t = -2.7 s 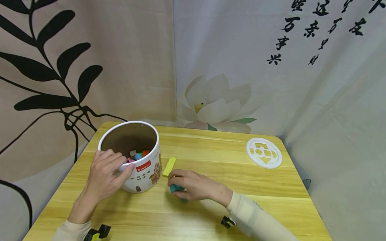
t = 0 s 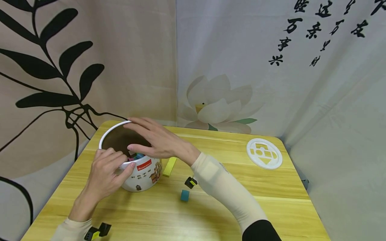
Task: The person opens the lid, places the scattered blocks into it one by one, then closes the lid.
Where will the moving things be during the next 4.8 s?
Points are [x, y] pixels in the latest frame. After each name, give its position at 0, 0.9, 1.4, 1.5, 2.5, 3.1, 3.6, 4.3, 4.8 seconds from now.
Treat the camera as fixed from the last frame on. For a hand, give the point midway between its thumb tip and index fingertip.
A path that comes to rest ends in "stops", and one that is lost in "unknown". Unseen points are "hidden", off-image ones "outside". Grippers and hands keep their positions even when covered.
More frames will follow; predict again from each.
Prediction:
teal cube block: [185, 195] [185, 195] [185, 195] [185, 195] [184, 198] [184, 195] [182, 177] [169, 144] [148, 135]
right hand: [125, 138] [164, 157] [173, 181] [173, 186] [179, 200] [179, 197] [176, 180] [162, 148] [140, 138]

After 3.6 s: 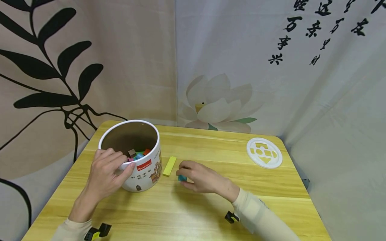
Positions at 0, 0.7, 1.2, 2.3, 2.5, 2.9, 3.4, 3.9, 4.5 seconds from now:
teal cube block: [182, 177] [168, 144] [147, 135] hidden hidden hidden hidden hidden hidden
right hand: [176, 180] [162, 148] [139, 138] [122, 137] [122, 137] [125, 137] [155, 136] [170, 150] [165, 169]

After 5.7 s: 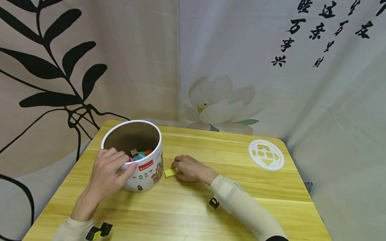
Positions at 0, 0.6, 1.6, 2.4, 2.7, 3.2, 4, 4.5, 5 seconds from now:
long flat yellow block: [173, 171] [181, 160] [166, 131] [133, 133] [146, 153] stops
right hand: [172, 172] [180, 161] [165, 134] [131, 134] [128, 134] [128, 135] [175, 139] [215, 151] [244, 156]

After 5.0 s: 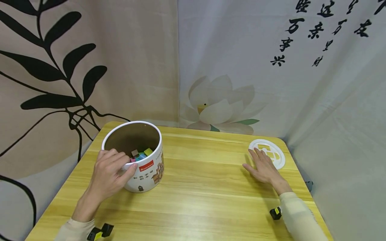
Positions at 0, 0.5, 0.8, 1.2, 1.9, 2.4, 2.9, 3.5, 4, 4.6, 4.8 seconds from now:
white shape-sorter lid: [267, 155] [267, 155] [267, 155] [266, 155] [240, 139] [209, 129] [176, 124] [148, 128] [136, 138] [130, 141] [131, 141]
left hand: [130, 167] [130, 167] [130, 167] [130, 167] [130, 167] [131, 167] [129, 167] [127, 165] [113, 144] [118, 138] [118, 139]
right hand: [244, 156] [253, 161] [254, 163] [255, 163] [234, 152] [208, 143] [178, 138] [156, 143] [145, 151] [143, 155] [144, 155]

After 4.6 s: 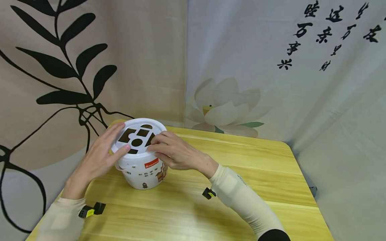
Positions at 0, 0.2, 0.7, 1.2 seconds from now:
right hand: [149, 153] [150, 152] [148, 138] [147, 137]

